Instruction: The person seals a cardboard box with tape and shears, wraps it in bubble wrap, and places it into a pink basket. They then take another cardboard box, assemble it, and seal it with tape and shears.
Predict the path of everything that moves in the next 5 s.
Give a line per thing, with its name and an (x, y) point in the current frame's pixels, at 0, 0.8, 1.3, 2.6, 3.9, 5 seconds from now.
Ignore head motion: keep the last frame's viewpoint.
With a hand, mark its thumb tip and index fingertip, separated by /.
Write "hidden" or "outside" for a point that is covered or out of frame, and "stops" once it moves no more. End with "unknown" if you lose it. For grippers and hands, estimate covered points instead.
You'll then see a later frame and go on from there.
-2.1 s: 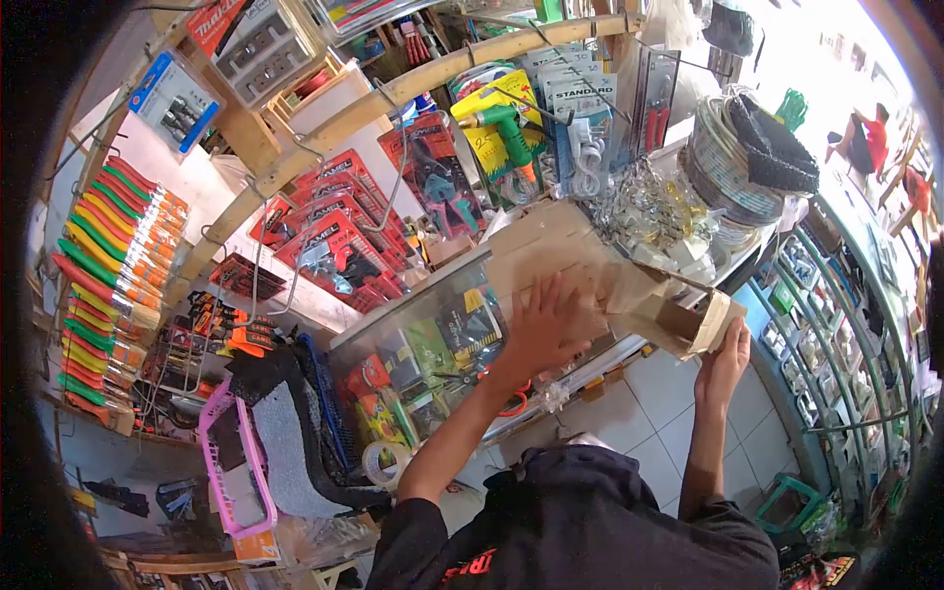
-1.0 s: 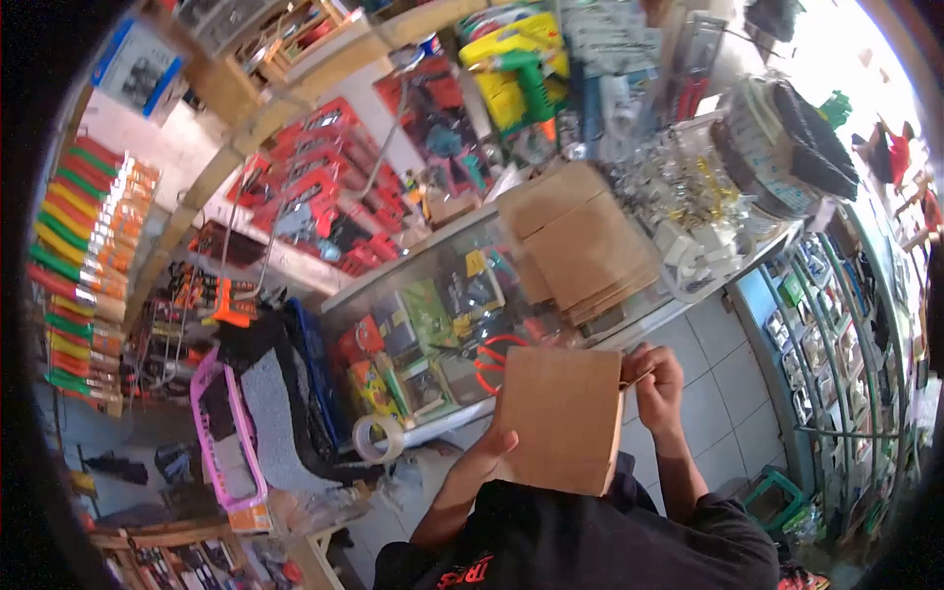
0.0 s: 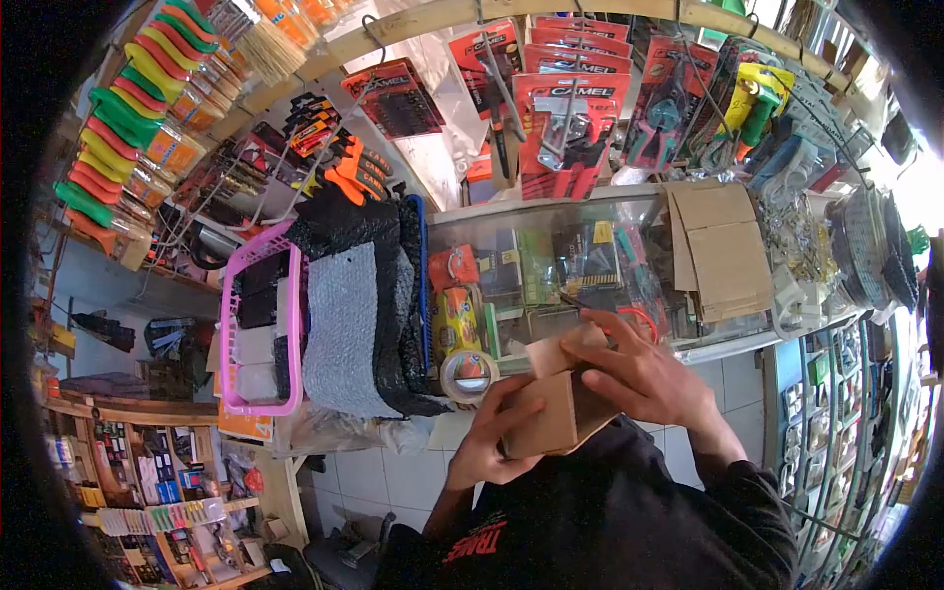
small brown cardboard box: (561, 401) (564, 383) (555, 391) (547, 406) (541, 414) (537, 412)
left hand: (541, 454)/(542, 401) (566, 436)/(553, 371) (559, 445)/(554, 390) (556, 456)/(537, 415) (530, 475)/(507, 430) (529, 451)/(498, 408)
right hand: (587, 383)/(576, 350) (562, 424)/(558, 390) (559, 446)/(562, 427) (563, 395)/(570, 367) (583, 364)/(596, 377) (571, 404)/(586, 372)

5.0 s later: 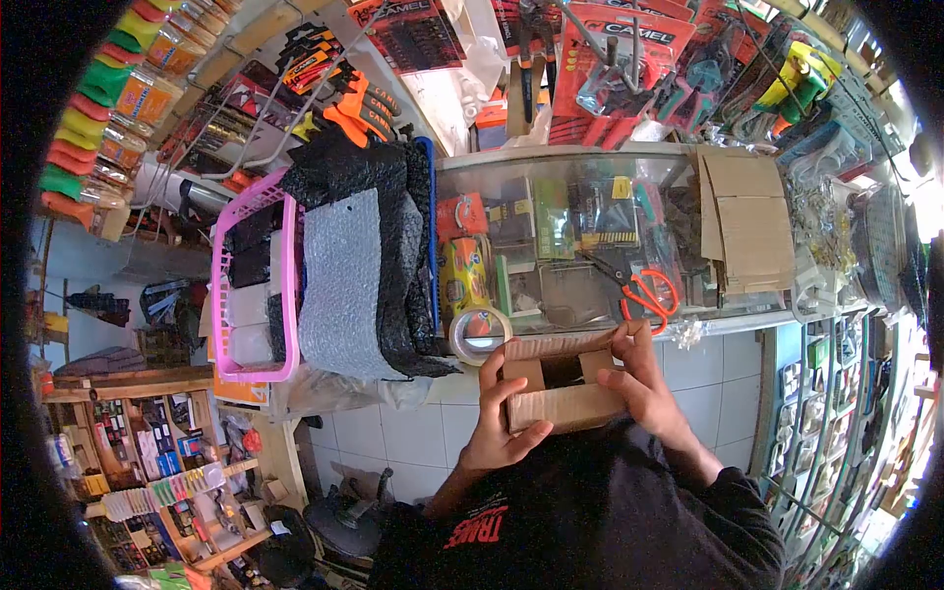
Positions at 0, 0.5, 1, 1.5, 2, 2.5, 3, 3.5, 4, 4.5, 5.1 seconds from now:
small brown cardboard box: (562, 382) (557, 384) (564, 407) (568, 423) (570, 421) (580, 362) (570, 263) (563, 267) (584, 268) (566, 258) (559, 269)
left hand: (552, 425)/(520, 377) (549, 421)/(528, 378) (557, 448)/(539, 409) (563, 464)/(548, 427) (561, 466)/(555, 414) (562, 413)/(565, 358) (555, 306)/(559, 260) (551, 306)/(550, 258) (520, 292)/(528, 261) (539, 301)/(526, 268) (551, 301)/(537, 263)
right hand: (598, 375)/(614, 340) (595, 384)/(610, 343) (597, 368)/(619, 362) (580, 401)/(589, 381) (587, 409)/(590, 383) (608, 405)/(605, 348) (598, 302)/(595, 252) (591, 302)/(590, 249) (602, 292)/(619, 247) (631, 271)/(605, 226) (628, 253)/(591, 233)

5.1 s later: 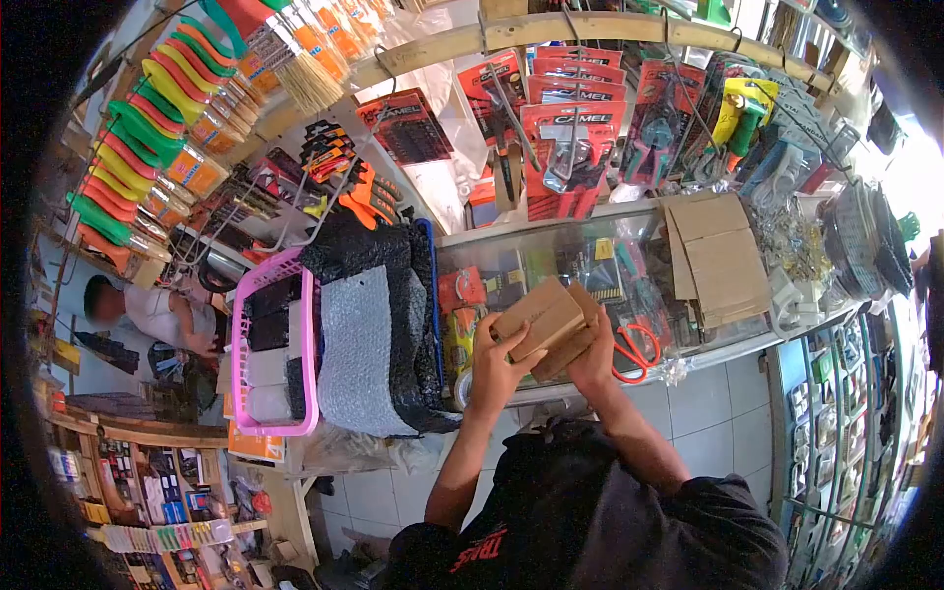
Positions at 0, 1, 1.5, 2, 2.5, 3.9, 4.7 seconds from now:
small brown cardboard box: (546, 327) (564, 313) (552, 319) (557, 333) (552, 329) (551, 319) (535, 320)
left hand: (541, 355)/(526, 324) (525, 330)/(515, 314) (520, 329)/(530, 325) (526, 346)/(531, 342) (541, 350)/(519, 336) (537, 348)/(528, 315) (510, 407)/(498, 383)
right hand: (606, 306)/(572, 293) (626, 283)/(599, 270) (566, 322)/(573, 291) (575, 311)/(582, 300) (612, 305)/(582, 280) (607, 326)/(601, 310) (557, 346)/(555, 299)

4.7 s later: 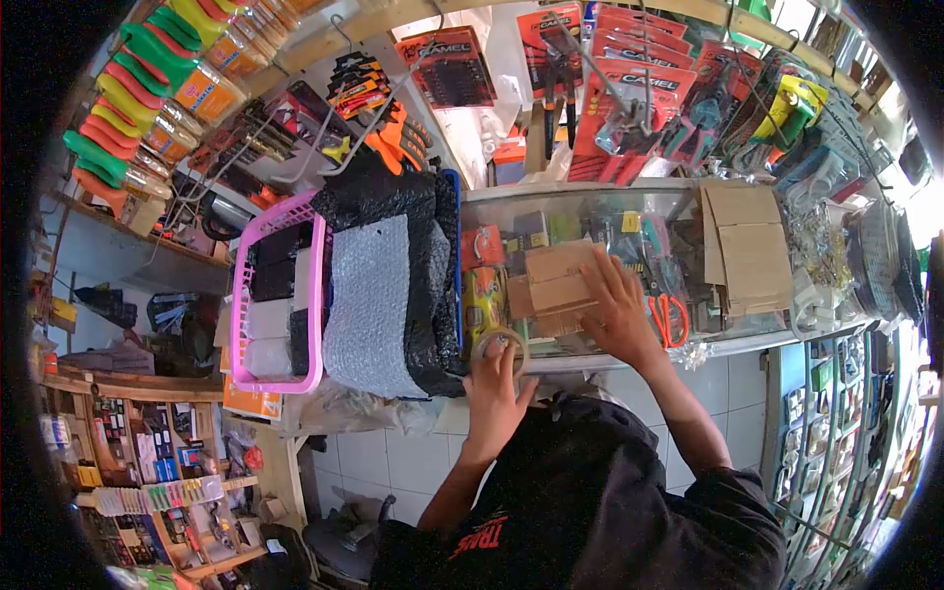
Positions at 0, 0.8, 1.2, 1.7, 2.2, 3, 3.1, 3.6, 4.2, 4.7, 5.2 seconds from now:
roll of clear packing tape: (499, 353) (540, 355) (554, 378) (549, 408) (538, 403) (544, 419) (540, 421) (543, 425) (535, 431) stops
orange-handled shears: (665, 310) (665, 310) (665, 310) (665, 310) (655, 305) (653, 301) (664, 299) (651, 376) (612, 401) (603, 400) (605, 394)
left hand: (530, 375)/(520, 349) (516, 387)/(500, 353) (545, 364)/(540, 359) (552, 378)/(544, 369) (535, 365)/(530, 360) (554, 380)/(551, 374) (551, 381)/(548, 374) (554, 383)/(552, 379) (548, 392)/(545, 388) stops
right hand: (585, 316)/(589, 266) (543, 389)/(551, 370) (545, 409)/(561, 397) (547, 407)/(561, 413) (660, 318)/(670, 305) (651, 306)/(666, 284) (661, 304)/(678, 280) (634, 405)/(640, 360) (597, 434)/(603, 395) (587, 437)/(592, 393) (601, 411)/(589, 385)

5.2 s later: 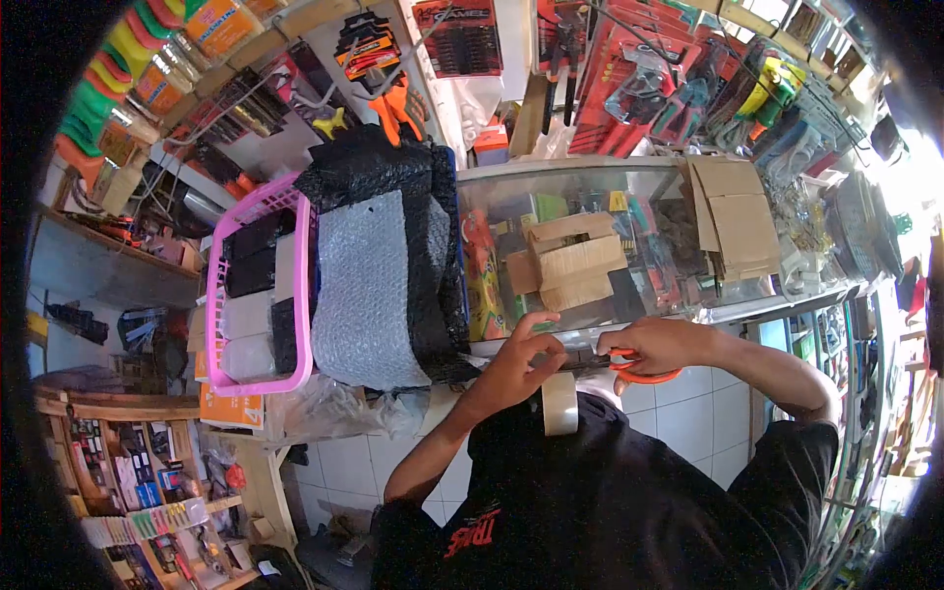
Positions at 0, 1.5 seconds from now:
orange-handled shears: (619, 363) (654, 285)
left hand: (566, 359)/(559, 361) (527, 344)/(546, 271)
right hand: (622, 377)/(607, 352) (655, 292)/(658, 267)

